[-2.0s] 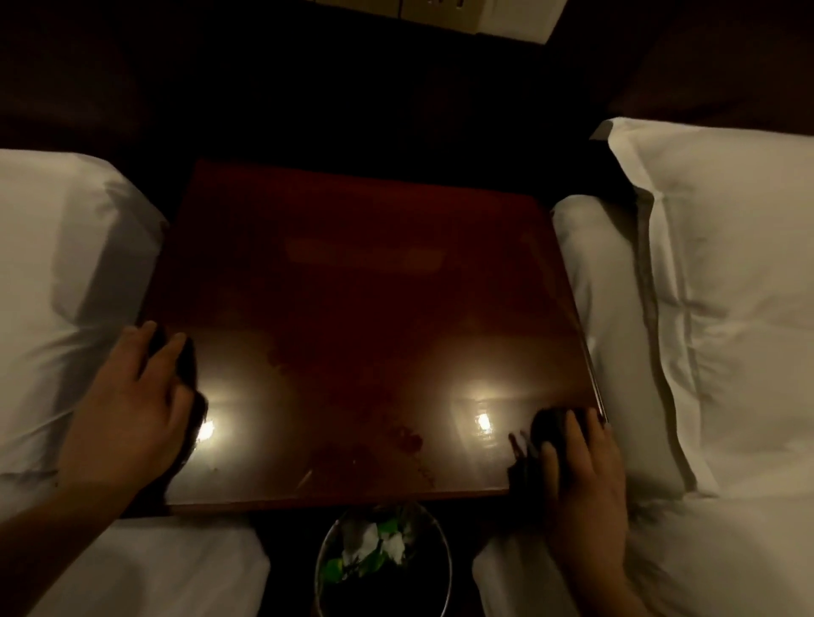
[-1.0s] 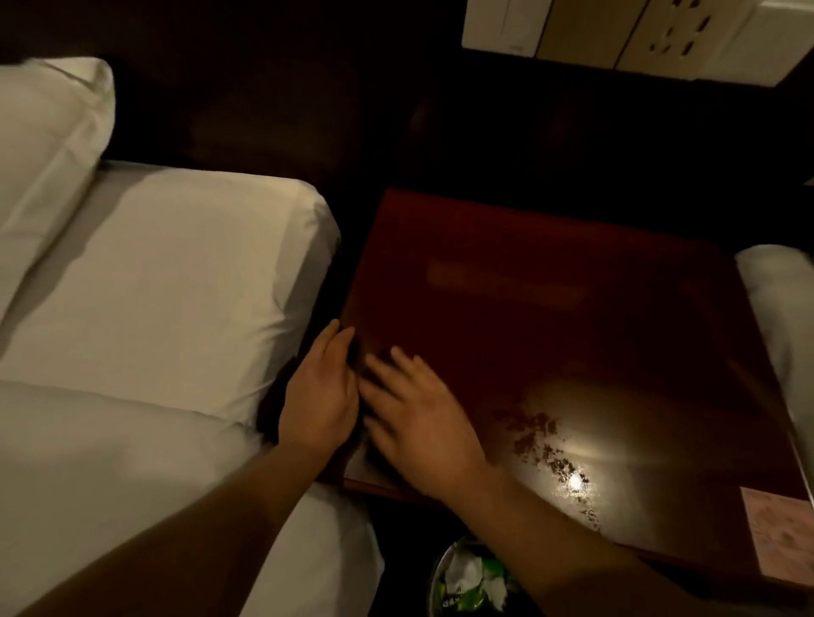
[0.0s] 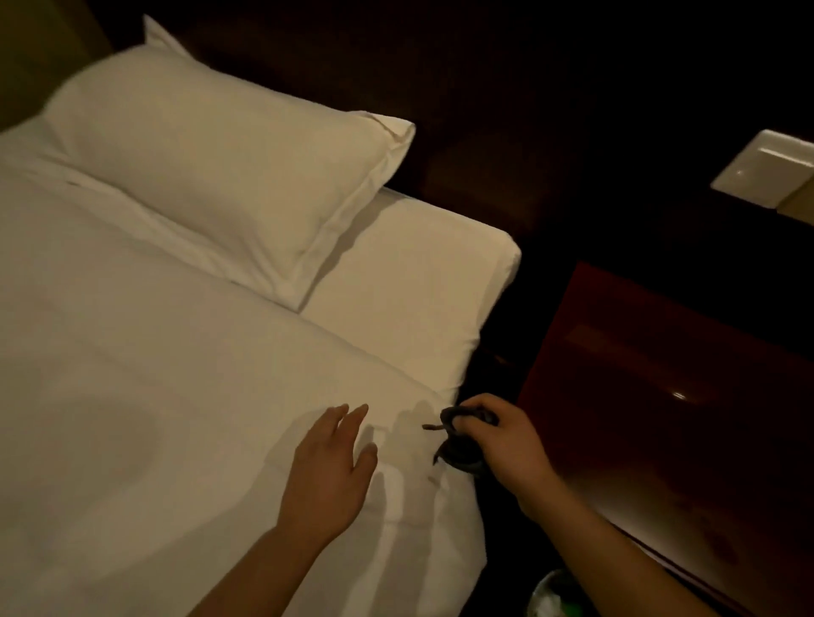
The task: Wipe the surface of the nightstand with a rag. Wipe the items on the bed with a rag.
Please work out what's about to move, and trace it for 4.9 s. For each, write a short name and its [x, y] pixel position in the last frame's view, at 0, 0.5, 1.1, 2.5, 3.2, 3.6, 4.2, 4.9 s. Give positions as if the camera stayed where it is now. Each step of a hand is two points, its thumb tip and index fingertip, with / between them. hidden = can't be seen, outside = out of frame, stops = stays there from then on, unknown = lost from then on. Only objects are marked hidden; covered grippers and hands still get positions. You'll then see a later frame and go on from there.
dark rag: [463, 440] [361, 462] outside outside outside outside outside outside
left hand: [367, 442]/[359, 402] [255, 513]/[236, 474] outside outside outside outside outside outside
right hand: [454, 419]/[451, 421] [345, 436]/[347, 444] [24, 593]/[66, 611] outside outside outside outside outside

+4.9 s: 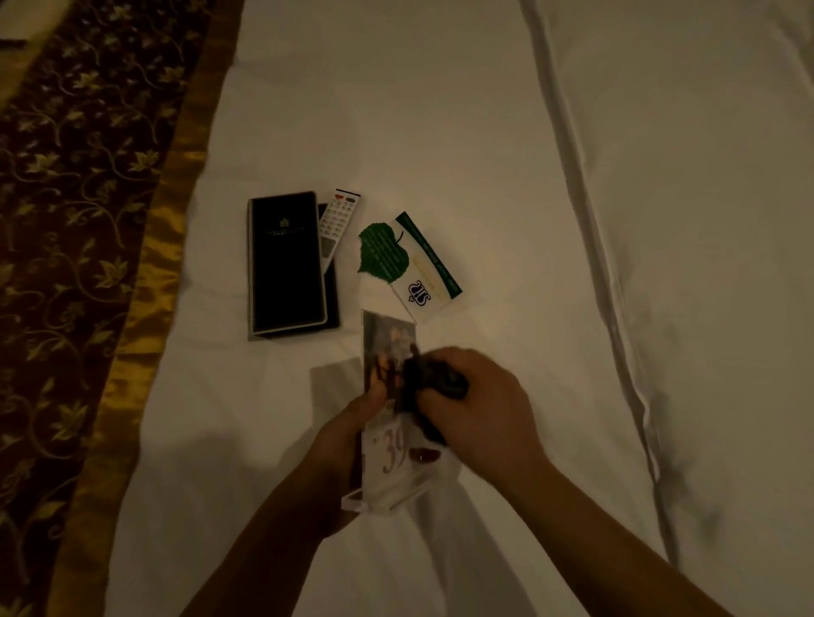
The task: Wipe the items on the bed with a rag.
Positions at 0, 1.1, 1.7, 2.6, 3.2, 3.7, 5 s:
dark rag: [430, 388] [450, 453] [438, 435] [471, 360] [435, 369] [393, 380] [467, 386]
acrylic sign stand with 39 advert: [392, 417] [379, 408] [211, 383] [200, 385] [192, 387] stops
white card with green leaf: [410, 265] [410, 265] [410, 265] [413, 274] [389, 355] [389, 410] [377, 380]
left hand: [394, 387]/[427, 386] [348, 364]/[381, 379] [187, 366]/[205, 367] [390, 232]/[384, 224] [349, 338]/[360, 336] [362, 357]/[395, 354] [360, 367]/[410, 358]
right hand: [418, 389]/[412, 367] [437, 459]/[425, 451] [426, 422]/[418, 419] [457, 347]/[451, 338] [424, 378]/[430, 343] [391, 367]/[389, 340] [457, 373]/[453, 346]

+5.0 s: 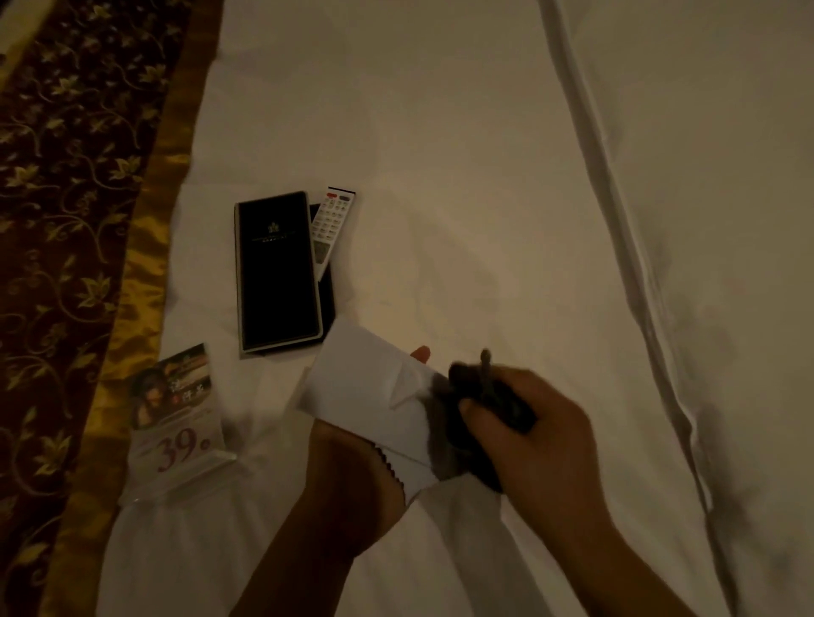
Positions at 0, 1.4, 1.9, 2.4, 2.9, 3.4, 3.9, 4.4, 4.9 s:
dark rag: [481, 417] [404, 469] [399, 454] [376, 483] [426, 427] [417, 438] [372, 359] [381, 278] [426, 273]
white card with green leaf: [378, 405] hidden hidden [302, 431] [313, 436] stops
black leather folder with remote inside: [279, 271] [279, 271] [279, 271] [279, 271] [279, 271] [282, 266] [304, 284] [368, 374] [398, 406]
right hand: [468, 400]/[463, 369] [396, 462]/[395, 434] [383, 451]/[387, 415] [362, 481]/[354, 464] [417, 415]/[415, 417] [408, 426]/[395, 419] [357, 346]/[353, 331] [367, 276]/[377, 259] [410, 272]/[419, 256]

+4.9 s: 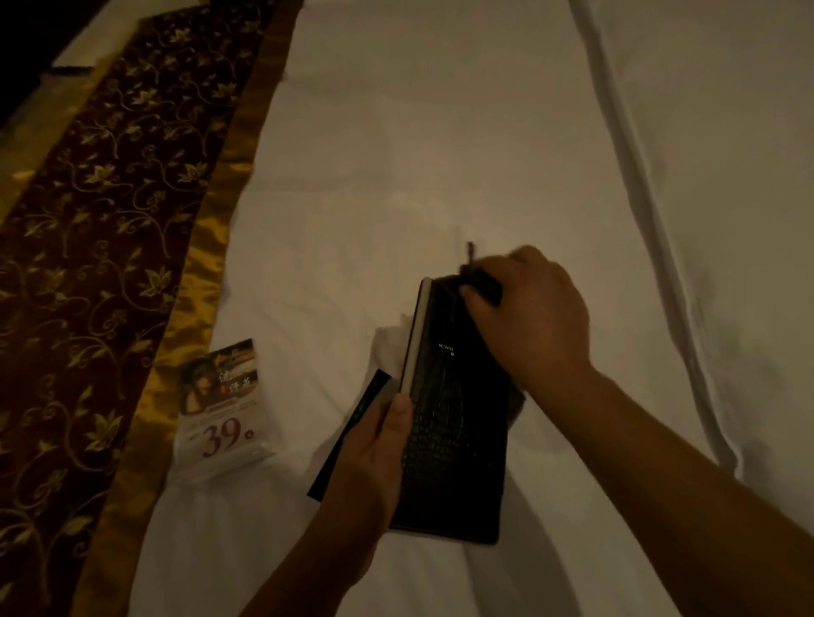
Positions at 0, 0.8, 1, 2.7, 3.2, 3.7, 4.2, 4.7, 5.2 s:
dark rag: [481, 286] [536, 452] [544, 425] [534, 462] [514, 508] [592, 347] [663, 469] [641, 549] [677, 485]
black leather folder with remote inside: [455, 407] [459, 408] [448, 414] [504, 442] [495, 421] [537, 469] [512, 402] [542, 402] [538, 414]
left hand: [401, 400]/[421, 384] [419, 407]/[438, 401] [423, 423]/[426, 400] [461, 481]/[491, 455] [461, 444]/[491, 417] [478, 512]/[500, 480] [501, 385]/[501, 383] [544, 398]/[526, 387] [525, 404]/[505, 413]
right hand: [467, 284]/[474, 270] [514, 441]/[516, 446] [527, 397]/[524, 392] [502, 465]/[500, 431] [484, 517]/[469, 486] [592, 310]/[583, 301] [656, 428]/[659, 400] [614, 513]/[632, 500] [659, 455]/[674, 437]

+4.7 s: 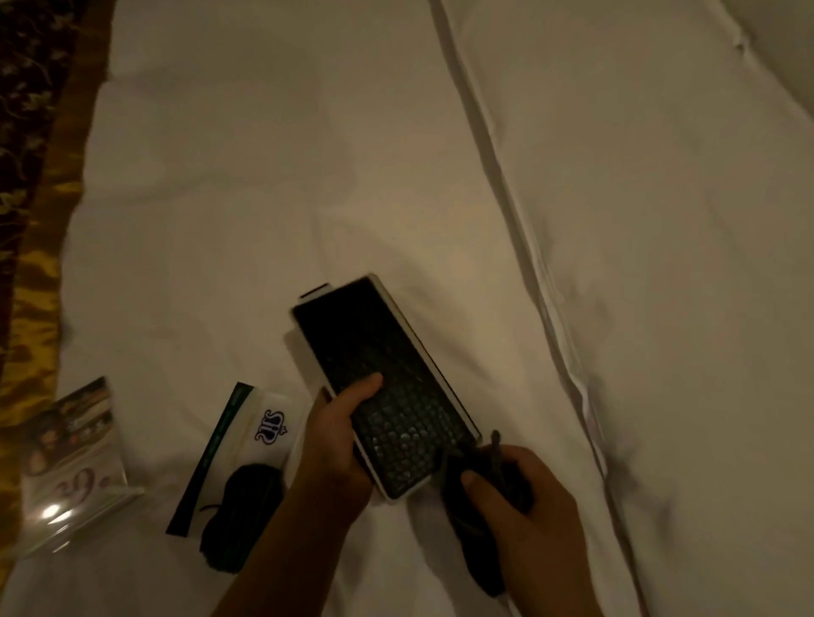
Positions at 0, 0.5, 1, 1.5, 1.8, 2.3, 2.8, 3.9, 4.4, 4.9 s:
dark rag: [478, 509] [514, 440] [580, 419] [736, 543] outside hidden hidden hidden hidden hidden
black leather folder with remote inside: [384, 384] [392, 395] [399, 390] [454, 404] [517, 477] outside outside outside outside outside
left hand: [390, 380]/[389, 368] [387, 386]/[378, 398] [380, 375]/[382, 374] [460, 406]/[448, 373] [537, 500]/[530, 444] outside outside outside outside outside
right hand: [459, 479]/[467, 464] [494, 413]/[500, 394] [536, 385]/[545, 368] [640, 449]/[654, 435] outside/[798, 613] outside unknown

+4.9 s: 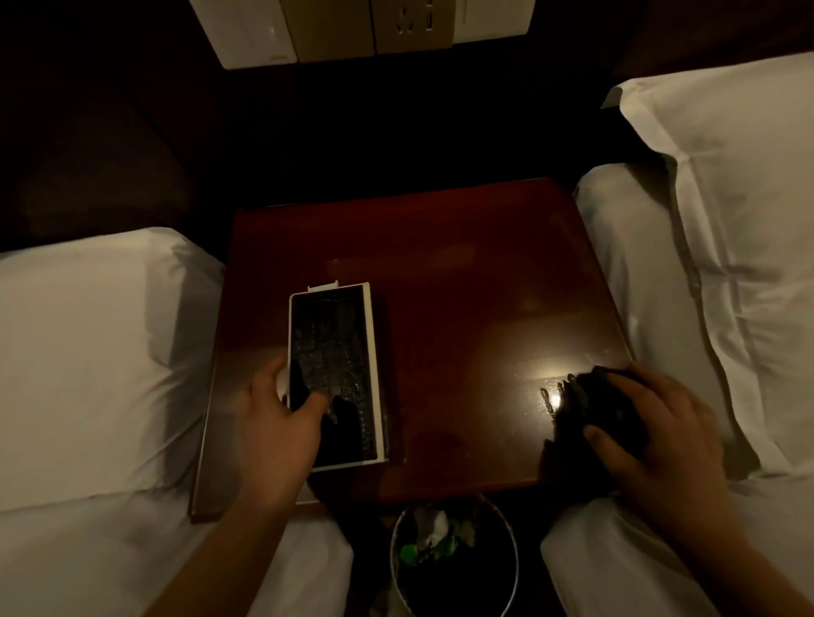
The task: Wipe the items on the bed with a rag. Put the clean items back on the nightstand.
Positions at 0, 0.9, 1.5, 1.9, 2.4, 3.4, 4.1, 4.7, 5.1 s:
dark rag: [603, 413] [624, 527] hidden hidden hidden hidden hidden hidden hidden
left hand: [318, 390]/[288, 352] outside/[208, 551] outside outside unknown
right hand: [593, 436]/[607, 384] [396, 616]/[380, 522] outside outside unknown

